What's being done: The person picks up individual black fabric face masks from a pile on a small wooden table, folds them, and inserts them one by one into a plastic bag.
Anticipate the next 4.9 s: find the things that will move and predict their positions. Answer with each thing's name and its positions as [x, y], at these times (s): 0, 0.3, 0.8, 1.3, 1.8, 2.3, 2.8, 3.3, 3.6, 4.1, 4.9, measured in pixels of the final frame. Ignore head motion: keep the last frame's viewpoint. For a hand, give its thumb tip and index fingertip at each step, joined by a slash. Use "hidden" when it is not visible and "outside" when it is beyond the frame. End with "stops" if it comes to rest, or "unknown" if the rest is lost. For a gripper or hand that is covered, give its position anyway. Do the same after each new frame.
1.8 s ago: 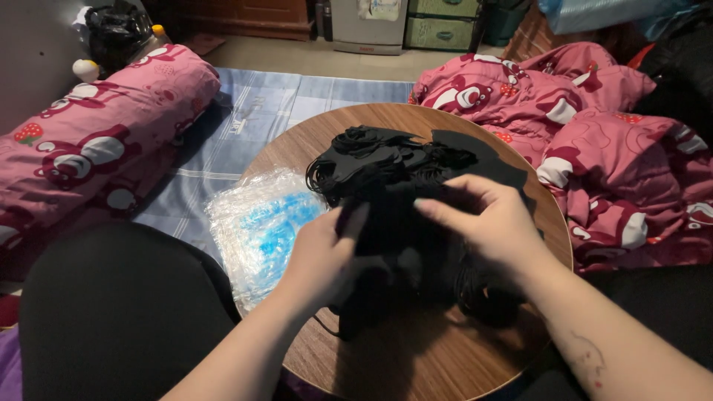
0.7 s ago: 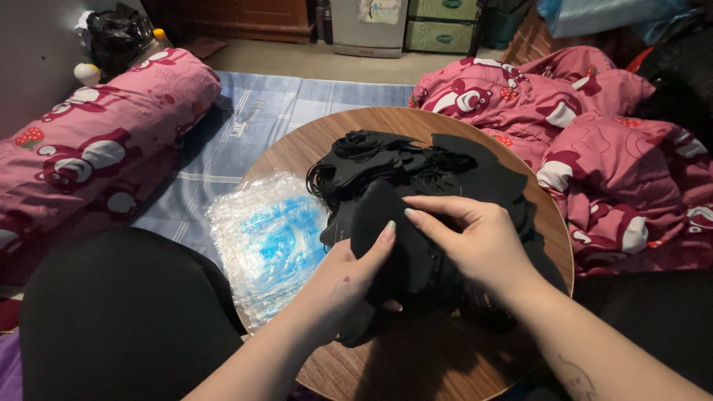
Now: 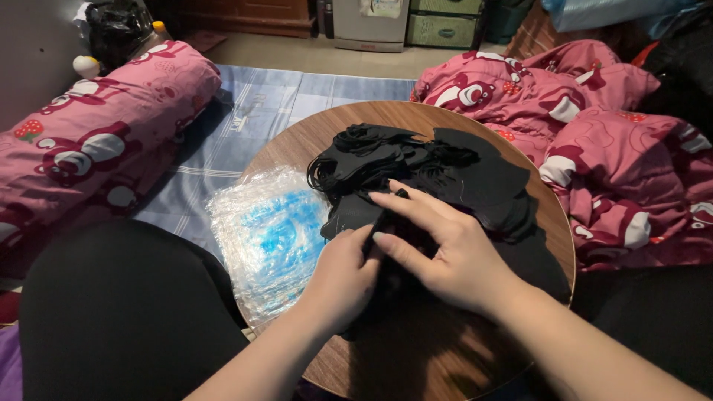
stack of black face masks: [384, 239] [387, 240] [370, 219] [317, 198] [320, 199] [320, 200] [310, 199] [309, 198] [311, 200] [355, 211] [393, 239]
black fabric face mask: hidden hidden hidden hidden hidden [414, 217] [409, 205] [416, 185] [439, 188] [415, 208] [404, 239]
left hand: [377, 254]/[384, 253] [384, 252]/[384, 245] [368, 211]/[372, 254] [296, 179]/[331, 216] [301, 178]/[328, 213] [301, 180]/[328, 216] [286, 178]/[315, 211] [286, 176]/[312, 210] [288, 178]/[312, 214] [353, 184]/[366, 224] [400, 231]/[407, 258]
right hand: [386, 246]/[377, 199] [388, 249]/[378, 207] [399, 236]/[406, 179] [402, 245]/[416, 221] [416, 228]/[432, 200] [405, 223]/[421, 203] [438, 200]/[429, 199] [439, 183]/[438, 165] [458, 172]/[475, 157] [433, 187]/[447, 168] [411, 216]/[405, 187]

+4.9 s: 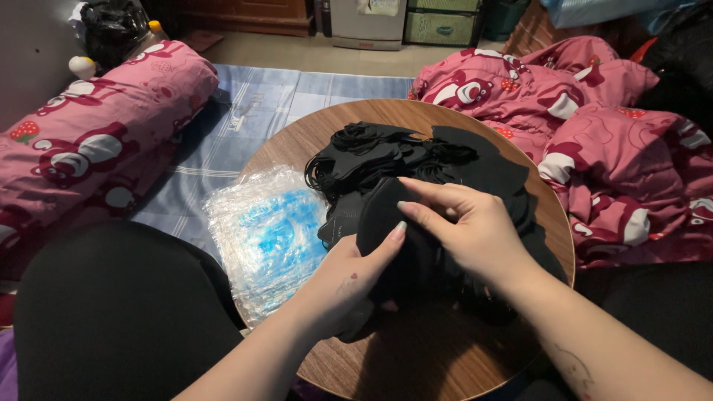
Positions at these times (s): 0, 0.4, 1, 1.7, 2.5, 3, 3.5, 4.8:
stack of black face masks: [392, 237] [392, 237] [389, 240] [388, 237] [370, 220] [355, 211] [365, 214] [363, 216]
black fabric face mask: hidden hidden hidden hidden hidden [416, 228] [414, 212] [441, 192]
left hand: [400, 230]/[406, 257] [398, 228]/[400, 260] [394, 241]/[387, 275] [380, 250]/[379, 256] [357, 201]/[363, 239] [350, 226]/[354, 222] [357, 235]/[360, 218] [348, 194]/[382, 219]
right hand: [411, 214]/[404, 185] [409, 213]/[403, 187] [390, 238]/[380, 197] [394, 226]/[393, 193] [405, 227]/[404, 211] [432, 230]/[436, 212] [440, 201]/[437, 192] [470, 162]/[475, 153]

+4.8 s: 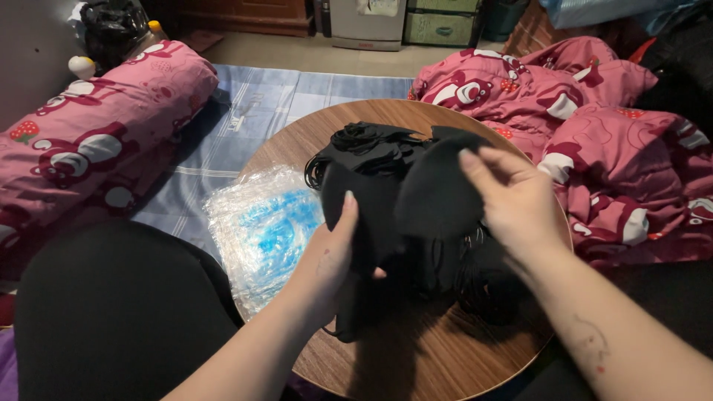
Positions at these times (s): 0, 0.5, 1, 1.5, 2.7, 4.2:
stack of black face masks: [363, 215] [383, 232] [392, 236] [392, 237] [373, 222] [315, 208]
black fabric face mask: [440, 192] [402, 224] [401, 236] [401, 237] hidden hidden
left hand: [348, 193]/[381, 218] [398, 225]/[411, 240] [402, 238]/[405, 256] [399, 238]/[402, 253] [375, 202]/[374, 248] [293, 173]/[315, 214]
right hand: [469, 162]/[474, 153] [412, 208]/[412, 174] [405, 218]/[402, 189] [405, 218]/[401, 191] [404, 238]/[404, 187] [479, 162]/[486, 173]

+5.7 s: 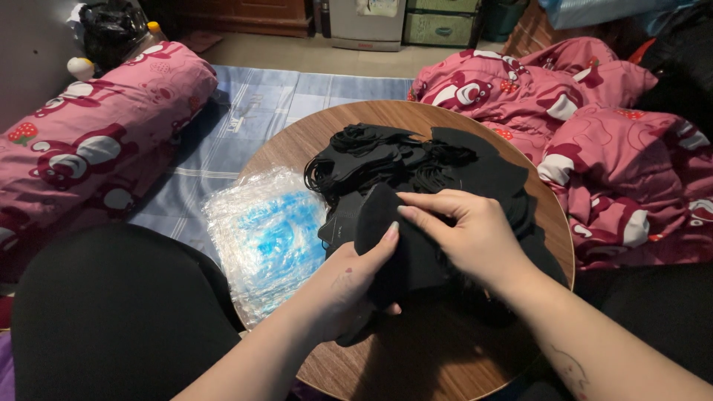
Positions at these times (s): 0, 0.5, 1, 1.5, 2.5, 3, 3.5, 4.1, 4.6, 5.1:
stack of black face masks: [390, 243] [389, 241] [385, 232] [354, 209] [282, 188] [359, 212] [363, 219] [394, 240] [393, 235] [391, 231]
black fabric face mask: hidden hidden hidden hidden [379, 234] [415, 234] [413, 209] [403, 237] hidden hidden
left hand: [395, 225]/[411, 261] [397, 251]/[397, 277] [391, 230]/[392, 276] [341, 193]/[359, 235] [259, 167]/[287, 202] [368, 206]/[376, 230] [368, 197]/[392, 230] [403, 230]/[409, 261] [397, 229]/[401, 258] [390, 253]/[390, 244]
right hand: [410, 216]/[402, 200] [386, 246]/[374, 213] [398, 243]/[395, 186] [422, 228]/[425, 209] [403, 228]/[411, 219] [427, 205]/[425, 202] [439, 196]/[442, 178] [415, 215]/[406, 198] [410, 209]/[408, 192] [387, 229]/[394, 194]

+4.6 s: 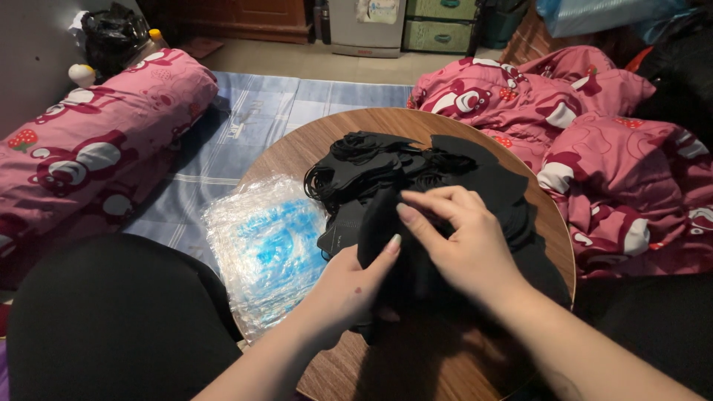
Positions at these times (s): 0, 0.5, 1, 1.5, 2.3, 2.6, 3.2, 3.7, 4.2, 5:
stack of black face masks: [390, 245] [388, 240] [388, 242] [387, 243] [387, 242] [359, 223] [307, 195] [276, 204] [338, 211] [376, 241]
black fabric face mask: hidden hidden hidden hidden hidden hidden [388, 238] [427, 160] [371, 197] [459, 181]
left hand: [394, 239]/[399, 267] [387, 263]/[387, 253] [388, 258]/[388, 254] [388, 256]/[387, 259] [387, 254]/[386, 256] [356, 204]/[354, 232] [289, 181]/[310, 212] [263, 165]/[295, 214] [353, 195]/[361, 225] [371, 209]/[382, 249]
right hand: [407, 218]/[405, 201] [384, 239]/[390, 203] [383, 239]/[386, 205] [382, 240]/[387, 205] [383, 240]/[386, 204] [408, 213]/[423, 186] [396, 251]/[409, 229] [431, 190]/[436, 190] [375, 246]/[386, 253] [492, 157]/[492, 156]

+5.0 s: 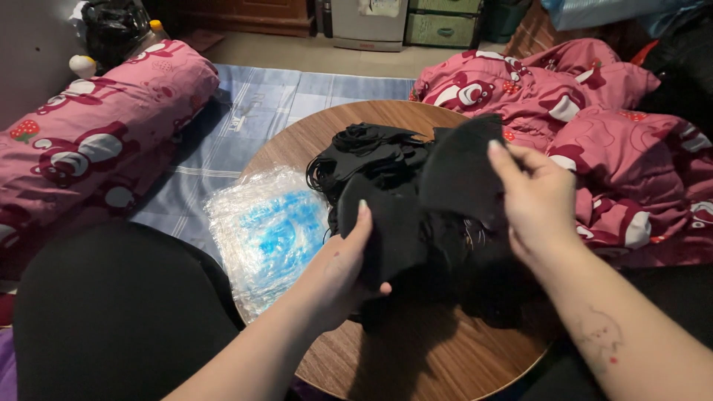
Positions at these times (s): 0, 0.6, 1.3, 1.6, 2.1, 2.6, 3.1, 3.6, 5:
stack of black face masks: [379, 232] [392, 239] [398, 240] [395, 241] [390, 246] [385, 224] [335, 195] [291, 189] [364, 219]
black fabric face mask: [462, 173] [407, 235] [406, 238] hidden hidden hidden hidden hidden hidden
black fabric face mask: [385, 248] [385, 248] [385, 248] [385, 248] [385, 248] [385, 248] [385, 248] [385, 248] [411, 211]
left hand: [375, 199]/[384, 240] [377, 204]/[408, 264] [397, 220]/[410, 261] [398, 230]/[408, 261] [404, 240]/[397, 276] [389, 204]/[383, 246] [321, 166]/[335, 215] [267, 158]/[294, 200] [381, 201]/[384, 227]
right hand: [496, 149]/[497, 148] [415, 208]/[411, 193] [416, 212]/[408, 200] [408, 214]/[410, 185] [386, 237]/[379, 215] [414, 237]/[413, 221] [414, 224]/[421, 203] [398, 281]/[407, 258] [425, 203]/[438, 181]

